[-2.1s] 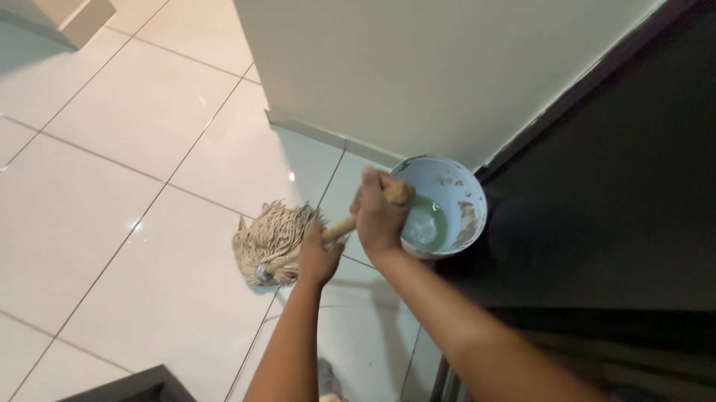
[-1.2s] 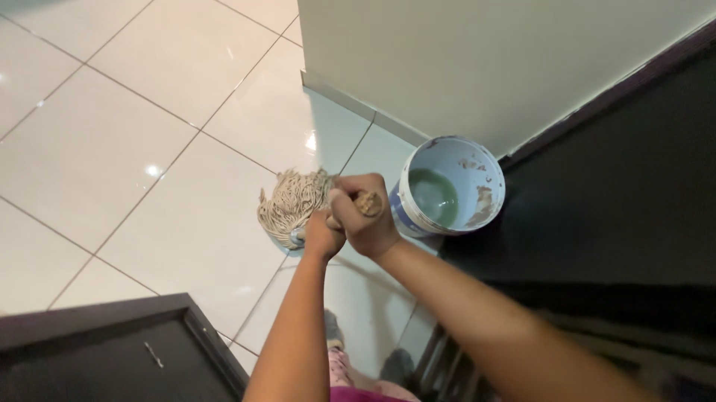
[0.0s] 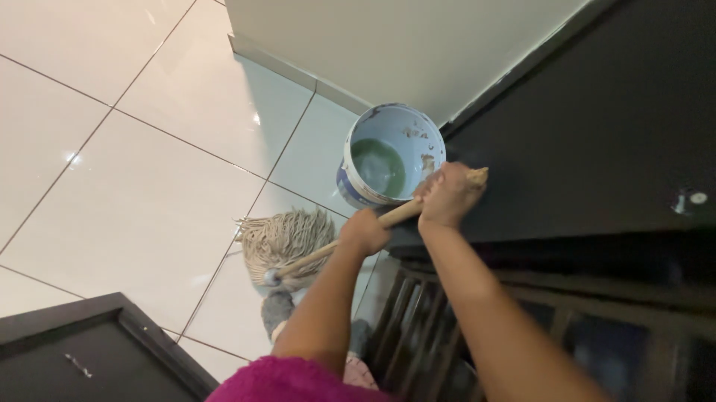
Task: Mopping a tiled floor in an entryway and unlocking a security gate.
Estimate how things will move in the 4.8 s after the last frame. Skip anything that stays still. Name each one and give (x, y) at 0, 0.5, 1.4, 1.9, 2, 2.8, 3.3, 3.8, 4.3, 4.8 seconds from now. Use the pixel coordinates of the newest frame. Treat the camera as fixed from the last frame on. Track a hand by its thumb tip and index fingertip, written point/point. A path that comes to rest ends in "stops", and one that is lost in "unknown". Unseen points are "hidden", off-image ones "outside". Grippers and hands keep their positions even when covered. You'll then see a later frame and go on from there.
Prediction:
string mop with wooden handle: (289, 261) (242, 261) (177, 252) (95, 283) (77, 290) (22, 285) (57, 277) (127, 340) outside outside
left hand: (387, 231)/(373, 228) (319, 207)/(311, 212) (292, 199)/(288, 201) (212, 216)/(212, 219) (197, 215)/(198, 216) (104, 192)/(104, 196) (106, 178)/(103, 187) (109, 248)/(120, 253) (210, 368)/(219, 367) outside/(220, 401)
right hand: (445, 162)/(446, 181) (336, 120)/(346, 142) (340, 78)/(340, 106) (193, 95)/(206, 123) (165, 89)/(181, 116) outside outside outside outside outside

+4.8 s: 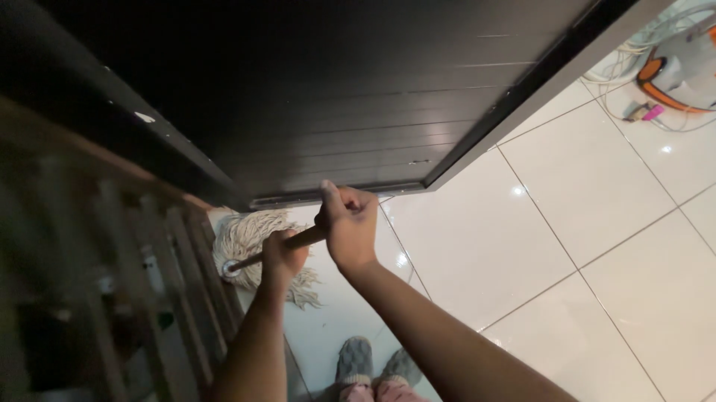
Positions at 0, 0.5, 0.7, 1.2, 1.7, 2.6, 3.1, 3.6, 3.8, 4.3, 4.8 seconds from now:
string mop with wooden handle: (246, 260) (268, 259) (295, 258) (419, 266) (532, 279) (430, 312) (325, 304) (259, 320) (262, 327) (336, 302) (473, 317)
left hand: (304, 234)/(298, 242) (333, 244)/(330, 246) (369, 238)/(360, 246) (480, 246)/(472, 254) (573, 271)/(557, 275) (492, 315)/(484, 314) (377, 295)/(373, 298) (321, 290)/(311, 303) (323, 283)/(318, 293) (406, 250)/(401, 264) (524, 289)/(517, 292)
right hand: (326, 184)/(329, 219) (380, 216)/(394, 241) (444, 212)/(459, 240) (623, 216)/(635, 255) outside (660, 307)/(658, 322) (499, 291)/(498, 315) (356, 263)/(357, 292) (346, 253)/(366, 282) (468, 228)/(495, 271) (673, 254)/(673, 310)

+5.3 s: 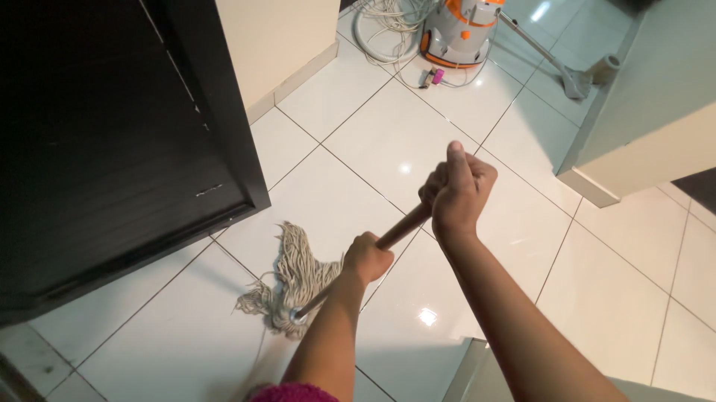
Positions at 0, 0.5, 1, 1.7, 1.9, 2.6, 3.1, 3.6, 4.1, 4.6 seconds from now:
string mop with wooden handle: (302, 299) (266, 314) (167, 358) outside outside outside (248, 350) (282, 359) (263, 398) outside
left hand: (383, 250)/(384, 251) (351, 265)/(347, 267) (263, 313)/(259, 315) (193, 359)/(184, 374) (182, 364)/(175, 383) (216, 304)/(220, 318) (308, 257)/(303, 257) (350, 268)/(345, 271) (335, 308)/(332, 308) (253, 382)/(252, 388)
right hand: (455, 142)/(459, 181) (419, 175)/(424, 203) (309, 247)/(311, 274) (131, 325)/(144, 350) (94, 360)/(127, 375) (114, 326)/(163, 345) (202, 237)/(239, 270) (341, 184)/(366, 206) (373, 229)/(384, 249) outside

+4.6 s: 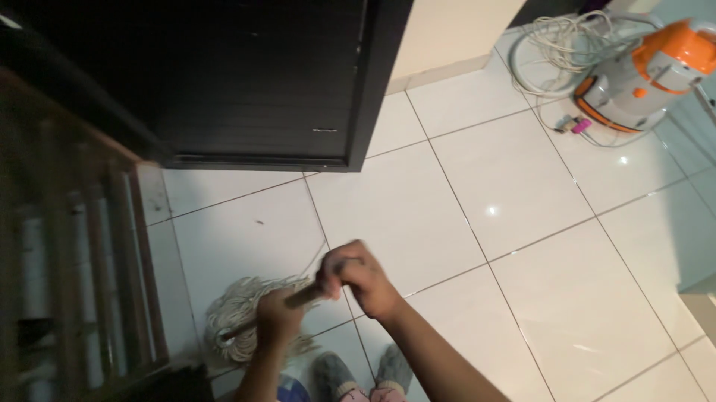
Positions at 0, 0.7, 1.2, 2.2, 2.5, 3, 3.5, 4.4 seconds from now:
string mop with wooden handle: (244, 326) (103, 355) (100, 335) (76, 276) (99, 280) (111, 234) (183, 228) (186, 207)
left hand: (295, 298)/(292, 302) (193, 285)/(182, 297) (194, 300)/(190, 308) (208, 227)/(194, 242) (239, 225)/(230, 237) (219, 179)/(218, 174) (287, 212)/(284, 218) (288, 206)/(282, 216)
right hand: (338, 272)/(340, 291) (83, 281)/(114, 295) (53, 355)/(84, 355) (86, 218)/(121, 238) (108, 183)/(136, 212) (37, 172)/(71, 196) (310, 177)/(321, 210) (338, 145)/(334, 172)

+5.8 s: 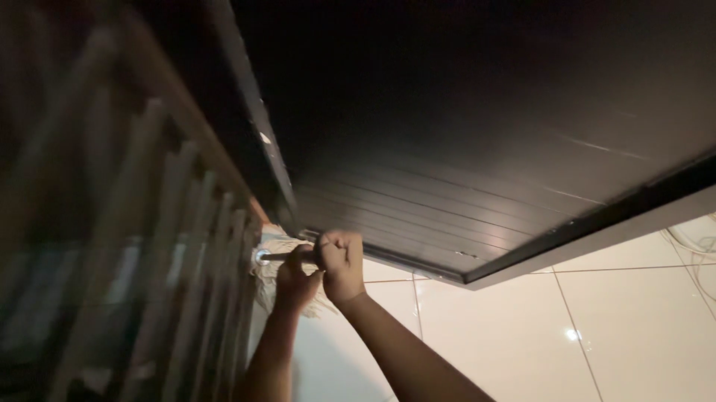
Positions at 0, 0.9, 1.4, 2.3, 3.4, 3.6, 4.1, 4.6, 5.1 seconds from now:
string mop with wooden handle: (273, 260) (185, 240) (164, 239) (138, 209) (128, 201) (128, 206) (127, 231) (121, 249) (129, 249)
metal barred security gate: (134, 240) (134, 240) (134, 240) (134, 240) outside outside outside outside outside
left hand: (322, 267)/(310, 249) (242, 231)/(242, 208) (126, 209)/(118, 199) (93, 232)/(50, 188) (101, 233)/(83, 226) (96, 234)/(80, 233) (92, 235)/(76, 251) (70, 221)/(56, 242) (74, 229)/(60, 273)
right hand: (322, 242)/(323, 254) (238, 182)/(246, 179) (206, 162)/(214, 163) (175, 124)/(175, 138) (153, 95)/(159, 122) (156, 100)/(159, 108) (164, 111)/(172, 137) (183, 129)/(190, 158) (200, 135)/(200, 161)

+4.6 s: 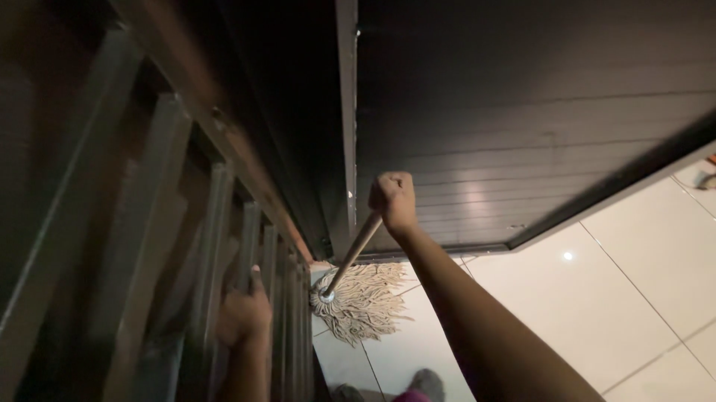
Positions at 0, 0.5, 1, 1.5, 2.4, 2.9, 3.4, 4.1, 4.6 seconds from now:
string mop with wooden handle: (342, 284) (343, 283) (329, 279) (323, 269) (322, 256) (321, 242) (335, 243) (344, 245) (346, 247)
metal barred security gate: (162, 251) (170, 243) (148, 237) (146, 226) (152, 169) (173, 145) (208, 127) (232, 140) (234, 140)
left hand: (259, 268)/(237, 289) (254, 275)/(242, 316) (239, 269)/(229, 312) (237, 258)/(230, 298) (282, 211)/(254, 179) (276, 184)/(263, 149) (291, 172)/(270, 139) (303, 158)/(280, 126) (310, 163)/(283, 127)
right hand: (378, 177)/(386, 200) (386, 180)/(389, 202) (376, 167)/(384, 187) (364, 147)/(371, 172) (369, 115)/(372, 135) (376, 83)/(373, 107) (426, 107)/(424, 132) (462, 157)/(461, 179) (476, 158)/(471, 181)

